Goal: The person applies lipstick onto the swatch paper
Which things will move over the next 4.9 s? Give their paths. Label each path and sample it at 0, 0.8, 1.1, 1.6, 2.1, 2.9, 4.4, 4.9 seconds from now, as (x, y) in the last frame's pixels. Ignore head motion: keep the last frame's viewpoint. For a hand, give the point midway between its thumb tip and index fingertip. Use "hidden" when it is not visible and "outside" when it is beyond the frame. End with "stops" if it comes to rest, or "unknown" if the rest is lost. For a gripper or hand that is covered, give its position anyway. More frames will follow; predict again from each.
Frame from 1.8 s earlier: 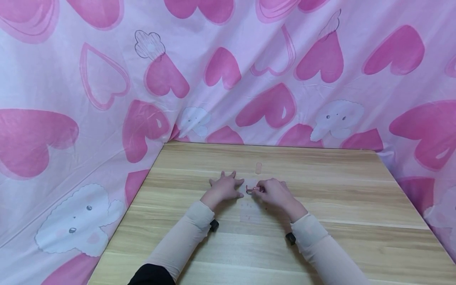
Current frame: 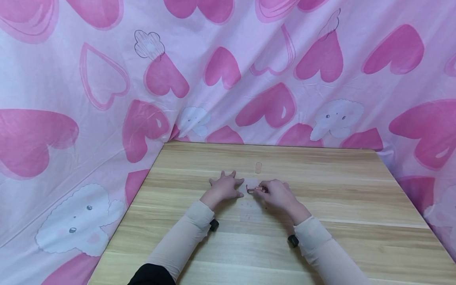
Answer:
rose-gold lipstick tube: (256, 189) (260, 192) (262, 195) (261, 200) (261, 202) (262, 204) (260, 207) (260, 209)
right hand: (258, 194) (262, 197) (265, 201) (264, 204) (263, 206) (263, 209) (262, 212) (262, 214)

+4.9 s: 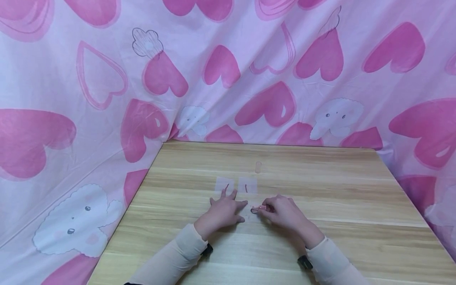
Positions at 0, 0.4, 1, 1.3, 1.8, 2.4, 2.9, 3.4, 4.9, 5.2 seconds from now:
rose-gold lipstick tube: (260, 209) (259, 210) (259, 212) (259, 212) (259, 214) (258, 215) (259, 214) (259, 212) (263, 204) (268, 190)
right hand: (262, 214) (262, 215) (261, 217) (261, 217) (260, 219) (259, 221) (261, 218) (262, 216) (265, 209) (271, 195)

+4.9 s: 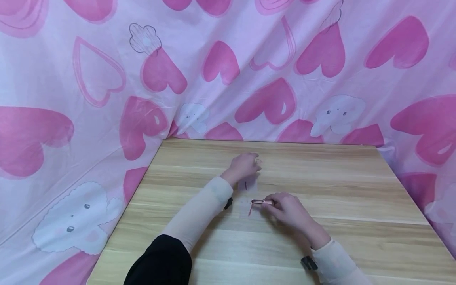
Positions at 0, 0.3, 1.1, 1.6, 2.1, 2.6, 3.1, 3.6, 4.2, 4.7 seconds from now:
rose-gold lipstick tube: (262, 202) (268, 188) (274, 177) (274, 177) (274, 177) (274, 178) (273, 176) (273, 174) stops
left hand: (261, 162) (263, 161) (276, 178) (276, 178) (276, 177) (275, 178) (275, 176) (274, 174) stops
right hand: (265, 207) (271, 194) (274, 184) (274, 185) (273, 183) (275, 185) (275, 183) stops

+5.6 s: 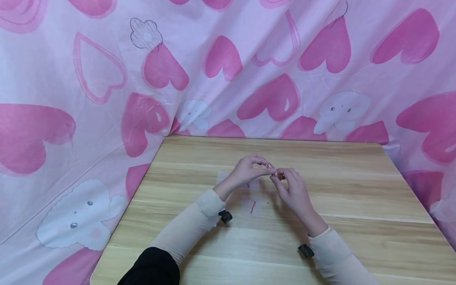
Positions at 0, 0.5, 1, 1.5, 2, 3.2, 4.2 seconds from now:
clear pink lipstick cap: hidden hidden hidden (261, 160) (261, 161) (264, 152) (275, 157)
left hand: (276, 171) (275, 170) (267, 164) (263, 157) (263, 161) (269, 152) (279, 155)

